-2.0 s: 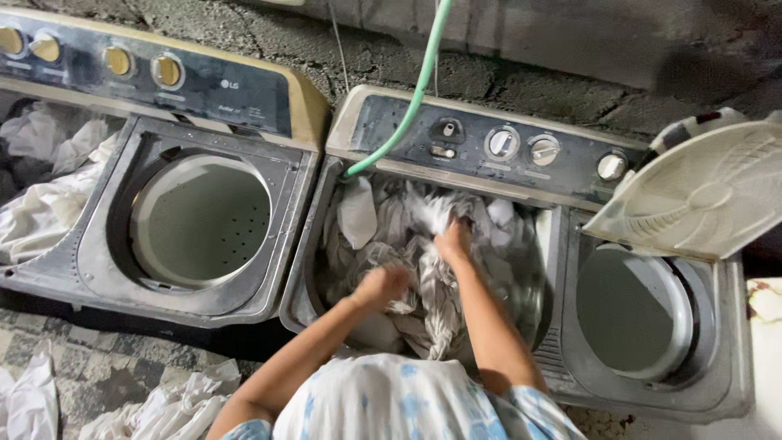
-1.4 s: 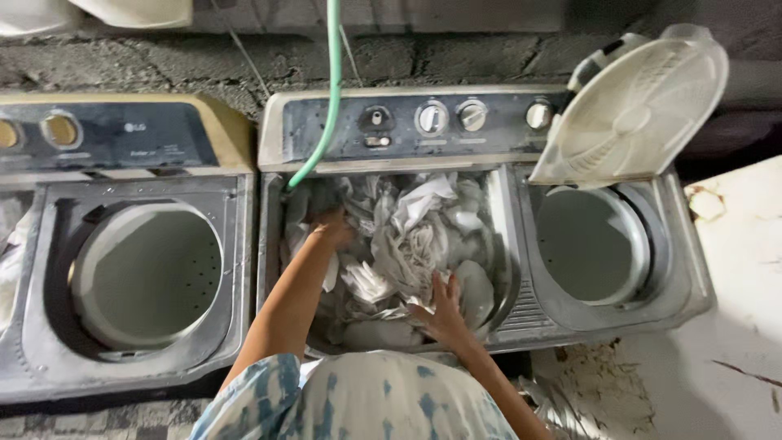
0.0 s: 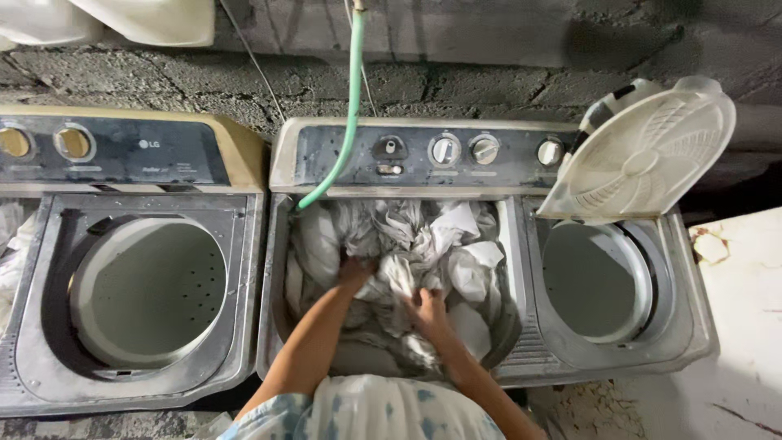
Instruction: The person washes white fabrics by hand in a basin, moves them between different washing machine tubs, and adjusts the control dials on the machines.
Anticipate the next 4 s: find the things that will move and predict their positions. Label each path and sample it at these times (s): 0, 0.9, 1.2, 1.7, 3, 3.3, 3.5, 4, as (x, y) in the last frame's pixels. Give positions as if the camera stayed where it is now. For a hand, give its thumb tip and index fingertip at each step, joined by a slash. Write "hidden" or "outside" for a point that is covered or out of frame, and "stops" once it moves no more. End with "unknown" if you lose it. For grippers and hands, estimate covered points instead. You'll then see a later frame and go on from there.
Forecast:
wet white fabric bundle: (397, 271) (390, 274) (397, 272) (389, 282) (382, 283) (385, 280) (395, 276) (398, 274)
left hand: (376, 252)/(357, 249) (380, 279)/(353, 272) (364, 259)/(339, 247) (369, 280)/(345, 245) (350, 302)/(338, 275) (352, 292)/(334, 267) (351, 251)/(329, 225) (352, 265)/(340, 253)
right hand: (402, 297)/(418, 291) (414, 254)/(415, 233) (406, 290)/(409, 289) (415, 260)/(421, 241) (395, 265)/(402, 238) (405, 305)/(407, 283) (401, 323)/(407, 295) (404, 274)/(443, 284)

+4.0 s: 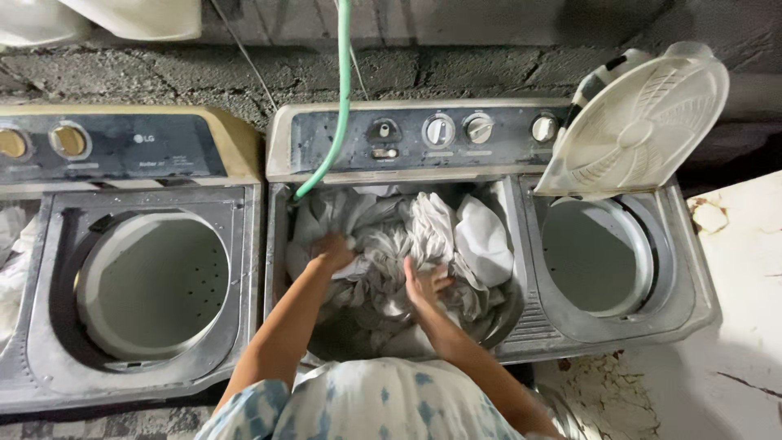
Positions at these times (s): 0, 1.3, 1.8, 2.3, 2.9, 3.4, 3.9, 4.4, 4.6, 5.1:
left hand: (354, 251)/(342, 241) (367, 244)/(358, 237) (351, 257)/(341, 246) (368, 314)/(365, 305) (407, 283)/(406, 280) (364, 233)/(348, 220) (369, 313)/(355, 309) (439, 327)/(438, 328) (397, 238)/(400, 229) (364, 290)/(362, 275)
right hand: (406, 258)/(446, 267) (420, 312)/(444, 287) (399, 262)/(438, 269) (406, 248)/(434, 256) (445, 247)/(449, 246) (420, 295)/(465, 281) (407, 259)/(437, 242) (446, 254)/(452, 253) (429, 266)/(418, 261) (412, 298)/(437, 276)

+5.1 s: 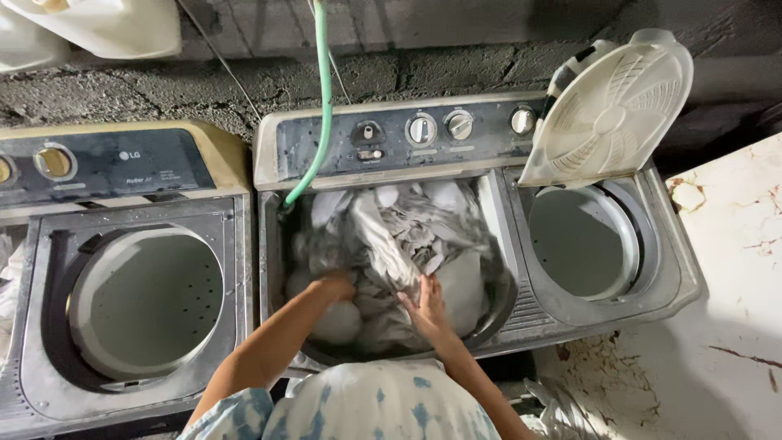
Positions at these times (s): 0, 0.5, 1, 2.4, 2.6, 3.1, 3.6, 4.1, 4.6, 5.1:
left hand: (355, 294)/(352, 279) (426, 334)/(419, 332) (347, 248)/(332, 224) (366, 240)/(354, 229) (359, 264)/(350, 258) (374, 306)/(366, 285) (375, 263)/(355, 246) (366, 279)/(344, 264) (353, 284)/(324, 287) (378, 259)/(361, 260)
right hand: (402, 298)/(425, 275) (409, 266)/(442, 244) (397, 267)/(443, 251) (435, 273)/(440, 253) (437, 262)/(448, 237) (431, 244)/(437, 238) (422, 294)/(424, 296) (407, 218)/(426, 194) (410, 219)/(424, 221) (413, 288)/(421, 290)

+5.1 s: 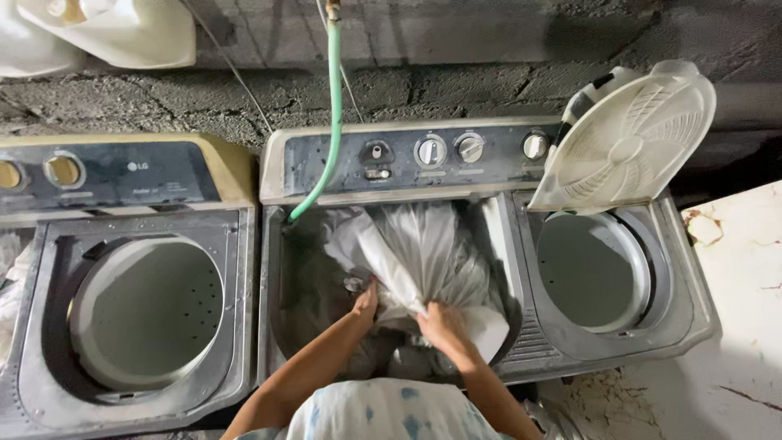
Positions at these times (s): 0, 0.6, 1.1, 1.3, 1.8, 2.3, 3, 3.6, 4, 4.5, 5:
wet white fabric bundle: (409, 279) (405, 283) (404, 280) (405, 277) (407, 283) (387, 284) (390, 283) (396, 281) (386, 276) (395, 281) (394, 281)
left hand: (384, 280)/(368, 278) (366, 289)/(355, 277) (347, 264)/(332, 259) (347, 260)/(332, 251) (360, 251)/(339, 246) (376, 296)/(370, 300) (350, 272)/(343, 276) (342, 274)/(338, 285) (369, 294)/(369, 309) (368, 247)/(355, 222) (357, 267)/(350, 280)
right hand: (418, 313)/(426, 314) (422, 234)/(450, 215) (430, 255)/(444, 266) (433, 300)/(447, 313) (425, 318)/(451, 284) (419, 279)/(444, 265) (426, 311)/(425, 298) (394, 290)/(439, 275) (417, 267)/(427, 252) (431, 311)/(440, 289) (398, 317)/(437, 302)

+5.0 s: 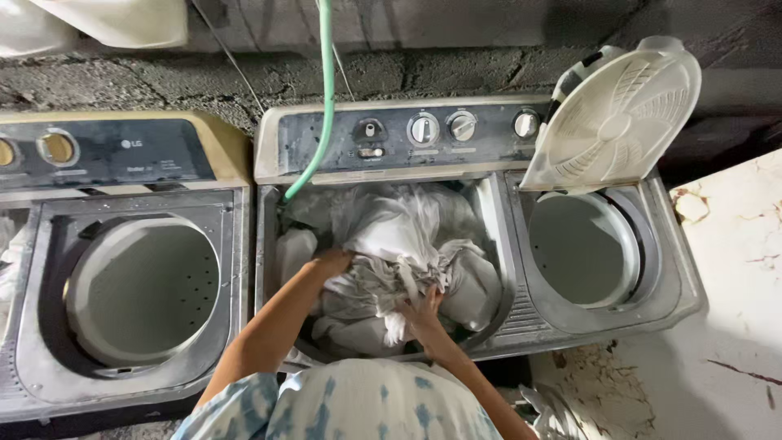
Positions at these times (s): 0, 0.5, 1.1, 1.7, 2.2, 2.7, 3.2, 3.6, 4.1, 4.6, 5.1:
wet white fabric bundle: (393, 266) (394, 265) (383, 259) (393, 265) (376, 263) (394, 258) (394, 261) (395, 264) (380, 265) (389, 266) (398, 269)
left hand: (356, 254)/(349, 268) (370, 300)/(382, 287) (376, 298)/(345, 277) (362, 251)/(337, 237) (356, 283)/(327, 274) (362, 278)/(328, 276) (372, 251)/(349, 248) (353, 250)/(334, 242) (377, 308)/(378, 298) (354, 225)/(335, 212) (369, 240)/(359, 254)
right hand: (399, 300)/(436, 286) (406, 242)/(428, 267) (365, 211)/(376, 223) (452, 229)/(455, 220) (437, 210)/(440, 211) (435, 281)/(447, 289) (438, 292)/(450, 272) (409, 277)/(439, 250) (409, 227)/(423, 213) (428, 265)/(423, 259) (440, 302)/(466, 269)

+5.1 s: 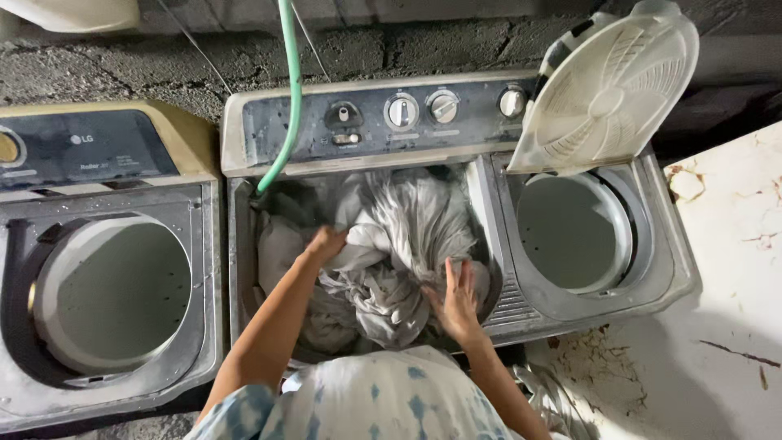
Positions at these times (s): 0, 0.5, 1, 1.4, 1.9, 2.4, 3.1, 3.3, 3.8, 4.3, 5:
wet white fabric bundle: (381, 259) (372, 257) (371, 259) (368, 257) (363, 252) (360, 251) (366, 254) (367, 251) (371, 260) (364, 250) (327, 271)
left hand: (352, 229)/(342, 244) (323, 276)/(302, 258) (353, 256)/(327, 245) (342, 241)/(337, 242) (350, 269)/(346, 256) (360, 254)/(338, 258) (346, 246)/(334, 234) (341, 242)/(334, 229) (327, 289)/(329, 272) (340, 304)/(338, 291) (329, 348)/(332, 327)
right hand: (424, 293)/(450, 258) (395, 278)/(420, 244) (398, 234)/(410, 219) (398, 115)/(411, 125) (399, 105)/(387, 137) (400, 192)/(415, 177) (420, 216)/(423, 217) (414, 254)/(416, 252) (415, 291)/(429, 278) (376, 277)/(402, 233) (306, 306)/(318, 268)

